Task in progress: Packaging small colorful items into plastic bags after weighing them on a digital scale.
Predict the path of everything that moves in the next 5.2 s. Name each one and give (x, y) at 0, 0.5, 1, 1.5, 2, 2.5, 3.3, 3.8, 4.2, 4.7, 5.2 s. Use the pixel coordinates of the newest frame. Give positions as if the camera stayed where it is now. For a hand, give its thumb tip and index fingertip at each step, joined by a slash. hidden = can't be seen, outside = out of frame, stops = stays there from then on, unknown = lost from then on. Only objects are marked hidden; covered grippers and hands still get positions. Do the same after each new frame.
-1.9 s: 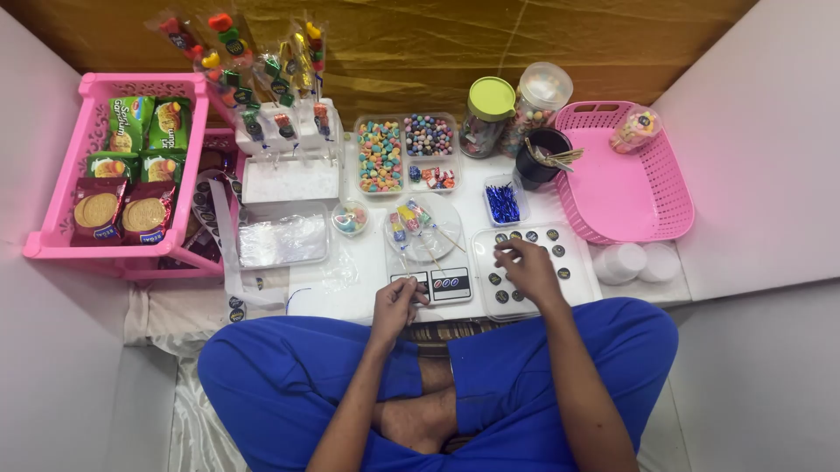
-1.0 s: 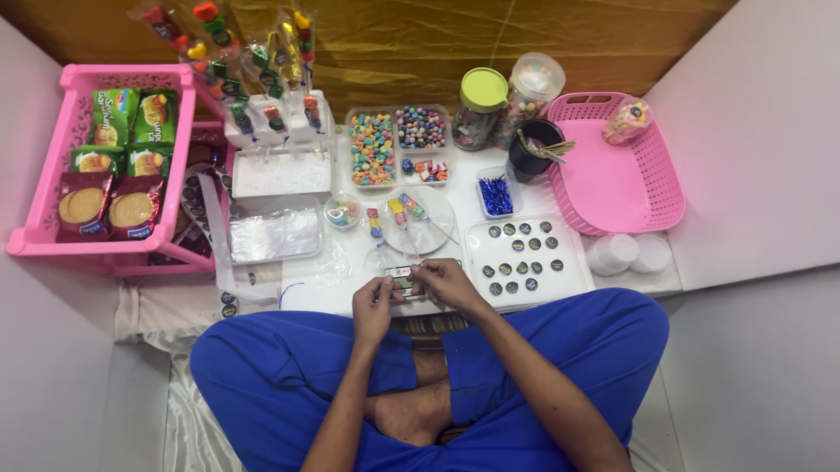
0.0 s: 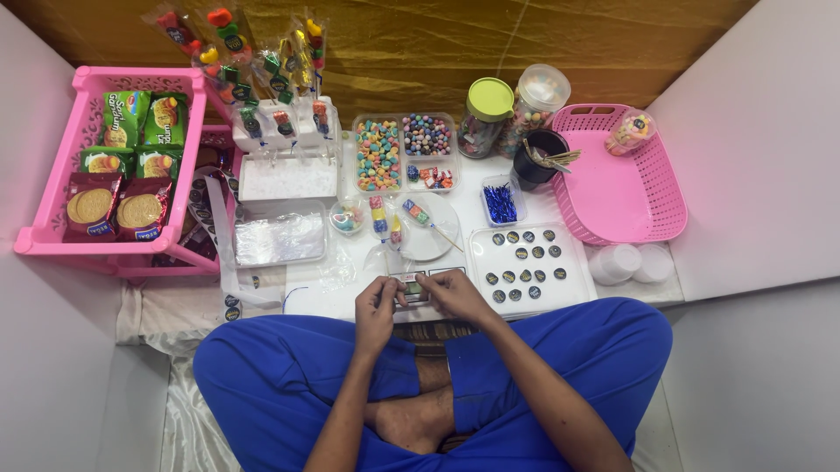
red, yellow and blue candy skewer in clear bag: (379, 222) (423, 233) (434, 247) (368, 270) (365, 268) (382, 272) (386, 275) (385, 274) (380, 270) (364, 267) (369, 272)
left hand: (392, 281)/(405, 289) (425, 291)/(433, 304) (403, 307)/(404, 291) (361, 268)/(363, 270) (356, 267)/(357, 267) (374, 272)/(375, 272) (381, 272)/(383, 274) (380, 271)/(380, 273) (359, 267)/(371, 267) (341, 263)/(353, 260) (350, 259)/(359, 254)
right hand: (417, 276)/(421, 298) (427, 268)/(422, 261) (437, 263)/(437, 272) (428, 274)/(422, 268) (419, 284)/(413, 281) (407, 290)/(415, 271) (412, 287)/(411, 282) (408, 290)/(413, 285) (412, 288)/(414, 281) (407, 304)/(406, 311) (410, 321)/(409, 321)

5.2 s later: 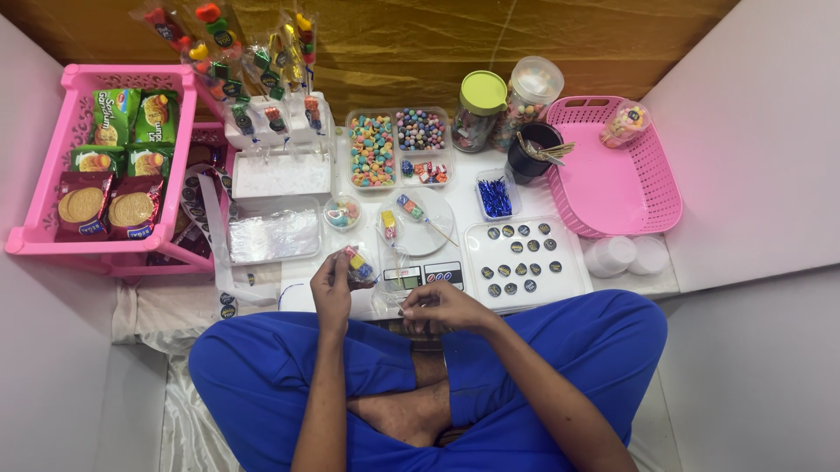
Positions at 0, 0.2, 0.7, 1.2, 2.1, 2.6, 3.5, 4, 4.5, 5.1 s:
red, yellow and blue candy skewer in clear bag: (362, 267) (362, 261) (392, 227) (399, 220) (393, 231) (385, 235) (400, 222) (406, 223) (399, 229) (390, 227)
left hand: (343, 255)/(352, 250) (340, 254)/(350, 244) (396, 273)/(400, 274) (397, 277)/(395, 275) (393, 272)/(392, 270) (391, 275)/(390, 274) (396, 273)/(400, 277) (407, 276)/(406, 269) (401, 275)/(401, 271) (397, 274)/(396, 268)
right hand: (404, 316)/(402, 316) (401, 312)/(399, 309) (404, 286)/(401, 280) (406, 281)/(404, 275) (400, 288)/(397, 284) (395, 293)/(391, 289) (404, 282)/(400, 276) (406, 278)/(404, 271) (402, 286)/(398, 278) (522, 238)/(516, 230)

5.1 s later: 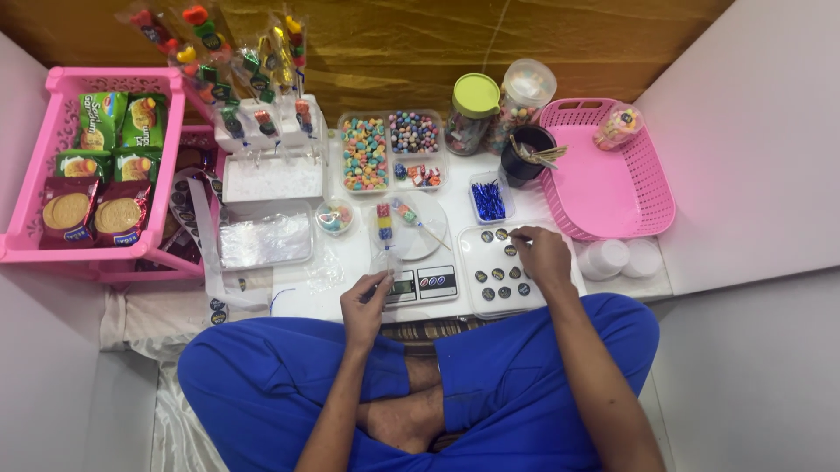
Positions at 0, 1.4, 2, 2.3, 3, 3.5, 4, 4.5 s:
red, yellow and blue candy skewer in clear bag: (385, 229) (406, 231) (422, 238) (430, 243) (441, 248) stops
round black sticker: (487, 236) (475, 228) (466, 233) (456, 241) (451, 242) stops
left hand: (391, 277)/(390, 271) (403, 281)/(404, 276) (412, 287)/(414, 281) (417, 290)/(419, 284) (425, 296)/(427, 289) stops
right hand: (517, 241)/(511, 233) (478, 232)/(476, 223) (469, 232)/(469, 224) (460, 239)/(461, 237) (459, 240)/(459, 237) (455, 244)/(460, 228) (454, 246)/(456, 242) (453, 245)/(457, 245)

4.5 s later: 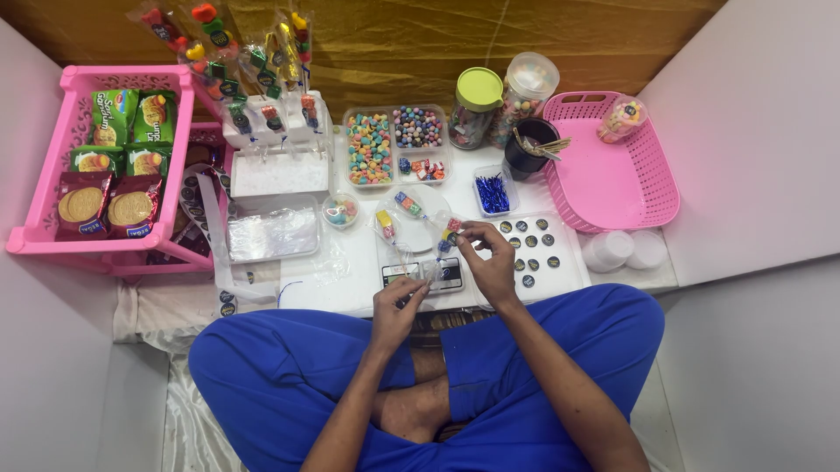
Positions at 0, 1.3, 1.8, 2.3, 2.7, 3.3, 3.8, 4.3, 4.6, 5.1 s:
right hand: (457, 237)/(461, 237) (456, 236)/(460, 235) (458, 238)/(482, 207) (455, 238)/(461, 222) (456, 237)/(462, 224) (455, 236)/(466, 218) (474, 225)/(477, 222) (475, 230)/(473, 222) (452, 242)/(449, 239) (456, 241)/(457, 244)

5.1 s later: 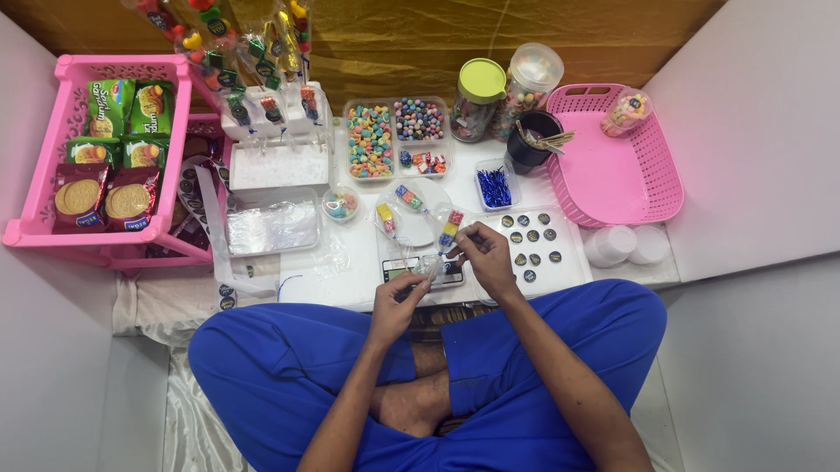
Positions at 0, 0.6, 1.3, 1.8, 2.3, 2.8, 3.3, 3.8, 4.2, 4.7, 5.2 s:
right hand: (457, 235)/(458, 238) (455, 234)/(455, 242) (463, 228)/(464, 220) (467, 225)/(466, 217) (476, 219)/(478, 207) (456, 231)/(461, 227) (458, 228)/(462, 227) (458, 230)/(460, 228) (457, 228)/(459, 226) (458, 230)/(479, 203) (464, 228)/(469, 212)

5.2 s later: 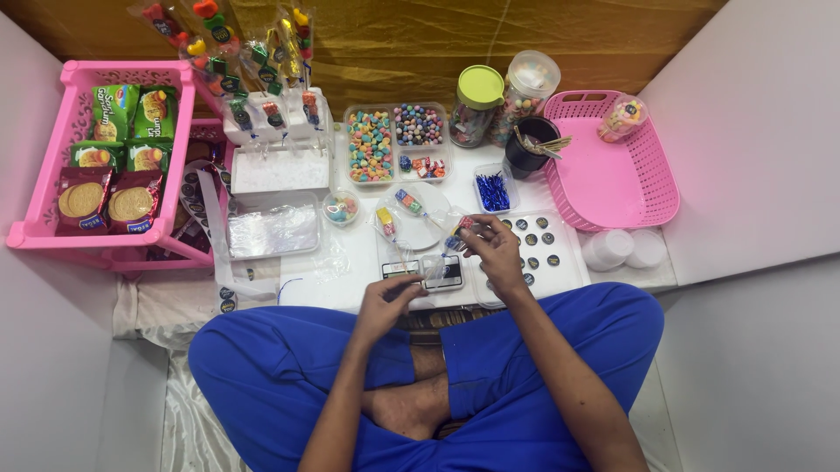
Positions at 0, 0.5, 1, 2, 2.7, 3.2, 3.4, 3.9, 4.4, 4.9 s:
red, yellow and blue candy skewer in clear bag: (455, 240) (426, 286) (422, 292) (415, 291) stops
left hand: (421, 288)/(424, 279) (416, 281)/(410, 266) (411, 274)/(410, 271) stops
right hand: (463, 232)/(468, 216) (420, 279)/(417, 253) (413, 287)/(412, 255) (413, 282)/(413, 257) (411, 291)/(414, 252) (415, 280)/(417, 250) (416, 277)/(414, 259) (417, 276)/(417, 265) stops

